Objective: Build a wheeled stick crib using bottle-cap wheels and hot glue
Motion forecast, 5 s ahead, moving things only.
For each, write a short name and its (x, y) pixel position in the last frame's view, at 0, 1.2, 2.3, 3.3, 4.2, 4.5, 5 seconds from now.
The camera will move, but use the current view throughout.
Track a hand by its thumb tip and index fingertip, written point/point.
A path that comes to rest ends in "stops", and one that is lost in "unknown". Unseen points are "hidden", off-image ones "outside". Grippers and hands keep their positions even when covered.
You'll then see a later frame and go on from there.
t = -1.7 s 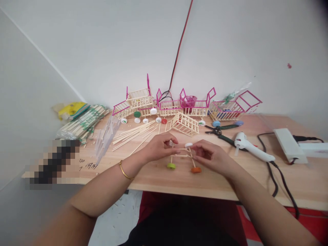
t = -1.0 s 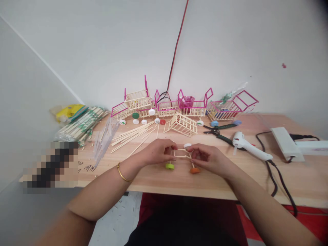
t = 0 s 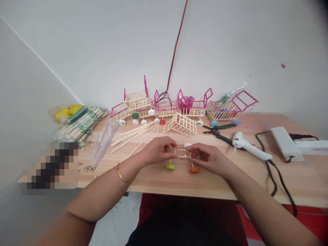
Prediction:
left hand: (178, 156)/(176, 148) (180, 150)/(174, 149) (180, 151)/(170, 153) (180, 162)/(177, 146) (179, 159)/(175, 153) (179, 157)/(175, 151) (178, 154)/(175, 149)
right hand: (191, 159)/(188, 152) (195, 152)/(193, 153) (193, 154)/(191, 155) (195, 151)/(193, 153) stops

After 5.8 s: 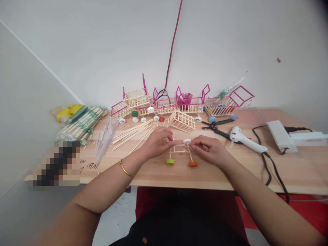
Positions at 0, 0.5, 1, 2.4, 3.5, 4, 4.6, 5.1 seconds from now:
left hand: (176, 143)/(172, 142) (175, 141)/(171, 140) (175, 141)/(171, 140) (175, 142)/(172, 142) (180, 155)/(175, 150) (179, 153)/(177, 152) stops
right hand: (193, 146)/(192, 147) (194, 144)/(193, 146) (194, 144)/(193, 146) (193, 146)/(192, 148) (189, 153)/(188, 152) stops

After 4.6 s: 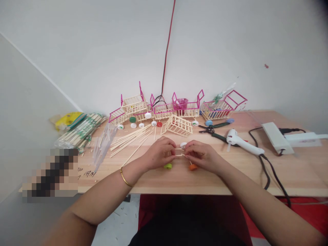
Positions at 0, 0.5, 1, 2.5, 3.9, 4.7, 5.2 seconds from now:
left hand: (177, 158)/(175, 156) (178, 157)/(175, 156) (177, 156)/(175, 156) (178, 153)/(174, 152) (177, 154)/(178, 147) (177, 156)/(178, 149) (169, 140)/(170, 138)

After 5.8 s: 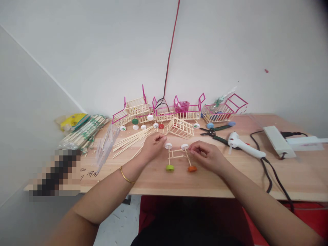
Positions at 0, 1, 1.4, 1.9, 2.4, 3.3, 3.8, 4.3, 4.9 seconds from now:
left hand: (166, 138)/(166, 141) (177, 164)/(177, 135) (178, 162)/(180, 143) (179, 158)/(179, 149) (170, 150)/(175, 154) (178, 161)/(180, 154) (177, 160)/(178, 157) stops
right hand: (191, 151)/(191, 153) (192, 177)/(184, 145) (190, 164)/(185, 144) (190, 155)/(188, 151) (192, 153)/(187, 155) (189, 157)/(184, 155) (188, 158)/(184, 156) stops

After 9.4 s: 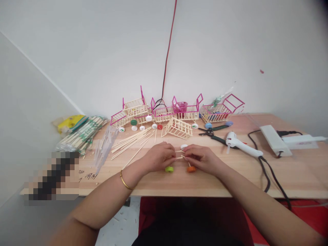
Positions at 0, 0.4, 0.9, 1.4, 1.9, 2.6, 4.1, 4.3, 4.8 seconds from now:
left hand: (177, 160)/(175, 160) (177, 160)/(175, 161) (177, 160)/(175, 161) (177, 160)/(175, 161) (177, 160)/(175, 160) (177, 159)/(175, 160) (178, 161)/(176, 159) (178, 161)/(176, 160) (175, 152)/(173, 153)

